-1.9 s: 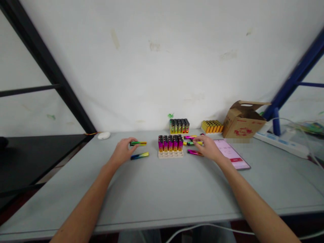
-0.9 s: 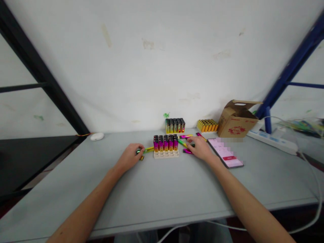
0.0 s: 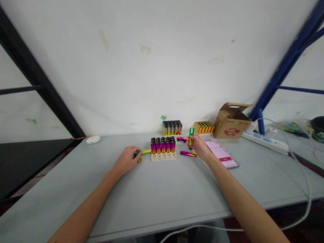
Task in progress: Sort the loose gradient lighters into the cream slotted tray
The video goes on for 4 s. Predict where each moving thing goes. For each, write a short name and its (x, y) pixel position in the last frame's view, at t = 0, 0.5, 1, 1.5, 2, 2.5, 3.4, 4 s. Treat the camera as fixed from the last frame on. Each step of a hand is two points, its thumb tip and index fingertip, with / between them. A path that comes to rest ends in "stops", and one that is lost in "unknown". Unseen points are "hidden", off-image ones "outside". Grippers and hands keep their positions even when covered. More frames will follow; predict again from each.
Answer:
green-yellow gradient lighter: (191, 137) (190, 140) (191, 140) (191, 141) (191, 142) (191, 143) (188, 144) (185, 146)
right hand: (190, 137)/(191, 137) (187, 138)/(185, 137) (191, 133)/(189, 139) (193, 133)/(191, 140) (193, 136)/(191, 141) (192, 138)/(192, 142) (188, 139)/(188, 143) (183, 140)/(180, 143)

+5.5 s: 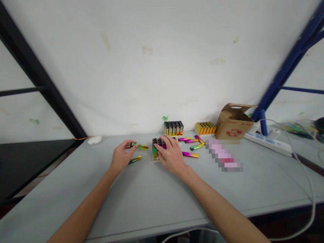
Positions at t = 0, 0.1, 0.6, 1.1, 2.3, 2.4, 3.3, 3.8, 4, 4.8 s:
green-yellow gradient lighter: (140, 146) (139, 144) (149, 149) (182, 135) (196, 141) (195, 142) (192, 142) (188, 142) (180, 148) (162, 152)
left hand: (139, 144)/(136, 144) (137, 142)/(135, 141) (148, 150)/(144, 147) (140, 144)/(140, 144) (147, 162)/(144, 153) stops
right hand: (160, 153)/(155, 145) (160, 153)/(155, 143) (153, 157)/(152, 148) (182, 135)/(178, 132) (196, 133)/(196, 143) (195, 134)/(197, 144) (191, 135)/(193, 144) (190, 135)/(186, 141) (180, 144)/(176, 146) (164, 154)/(163, 148)

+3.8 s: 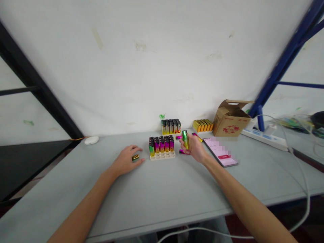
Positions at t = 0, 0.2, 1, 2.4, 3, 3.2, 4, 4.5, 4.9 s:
green-yellow gradient lighter: (185, 140) (176, 146) (160, 151) (157, 150) stops
green-yellow gradient lighter: (194, 144) (194, 144) (194, 144) (190, 144) (194, 131) (201, 127) (180, 145) (179, 145) (179, 142)
left hand: (144, 159)/(143, 151) (144, 159)/(143, 151) (144, 160)/(141, 152) (140, 157)/(139, 155) (133, 148)/(134, 148) (136, 149)/(136, 152) (133, 148)/(133, 150) stops
right hand: (186, 133)/(183, 139) (176, 143)/(173, 144) (161, 153)/(160, 147) (191, 147)/(185, 145) (193, 125)/(192, 128) (205, 120)/(199, 126) (178, 139)/(179, 144) (178, 138)/(177, 145) (179, 135)/(175, 139)

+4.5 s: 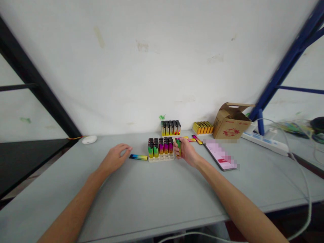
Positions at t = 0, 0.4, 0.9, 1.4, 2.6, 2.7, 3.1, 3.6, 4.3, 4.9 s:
green-yellow gradient lighter: (179, 146) (179, 143) (164, 151) stops
magenta-gold gradient lighter: (191, 140) (191, 140) (191, 140) (191, 140) (186, 143) (186, 142) (185, 139) (185, 137) (186, 141) (182, 143)
left hand: (132, 149)/(132, 151) (131, 149)/(132, 150) (136, 152)/(135, 152) (140, 155)/(139, 154) (141, 161)/(139, 159) stops
right hand: (178, 140)/(177, 146) (179, 137)/(174, 141) (166, 153)/(164, 148) (165, 152)/(163, 148) (185, 146)/(182, 144) (184, 144)/(182, 143) (187, 132)/(184, 132) (182, 135)/(181, 134) (186, 135)/(187, 142) (180, 139)/(181, 145)

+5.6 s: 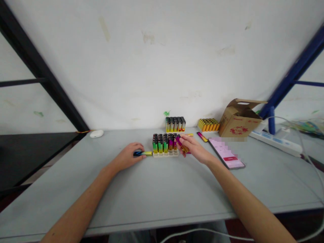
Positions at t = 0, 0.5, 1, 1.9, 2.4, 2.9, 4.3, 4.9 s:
magenta-gold gradient lighter: (181, 144) (172, 146) stops
magenta-gold gradient lighter: (190, 151) (190, 151) (190, 151) (190, 151) (188, 136) (194, 138) (173, 147) (129, 133)
left hand: (146, 156)/(145, 154) (146, 154)/(145, 152) (146, 153)/(145, 151) (146, 153)/(145, 152) (146, 153)/(145, 152) (146, 153)/(145, 151) (172, 156)/(171, 156) (138, 136)/(136, 131)
right hand: (178, 139)/(180, 146) (174, 146)/(170, 142) (174, 147)/(171, 142) (191, 149)/(189, 142) (186, 138)/(183, 136) (192, 130)/(193, 140) (171, 152)/(165, 142) (181, 142)/(178, 138)

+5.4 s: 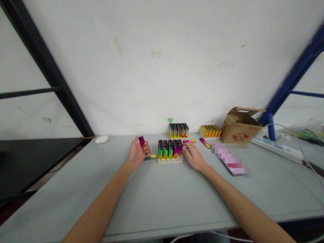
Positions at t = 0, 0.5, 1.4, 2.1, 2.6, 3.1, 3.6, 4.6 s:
left hand: (140, 135)/(144, 145) (143, 139)/(145, 146) (142, 138)/(145, 147) (141, 137)/(146, 141) (144, 139)/(145, 143) (149, 142)/(149, 144) (148, 138)/(150, 148) (148, 142)/(149, 146)

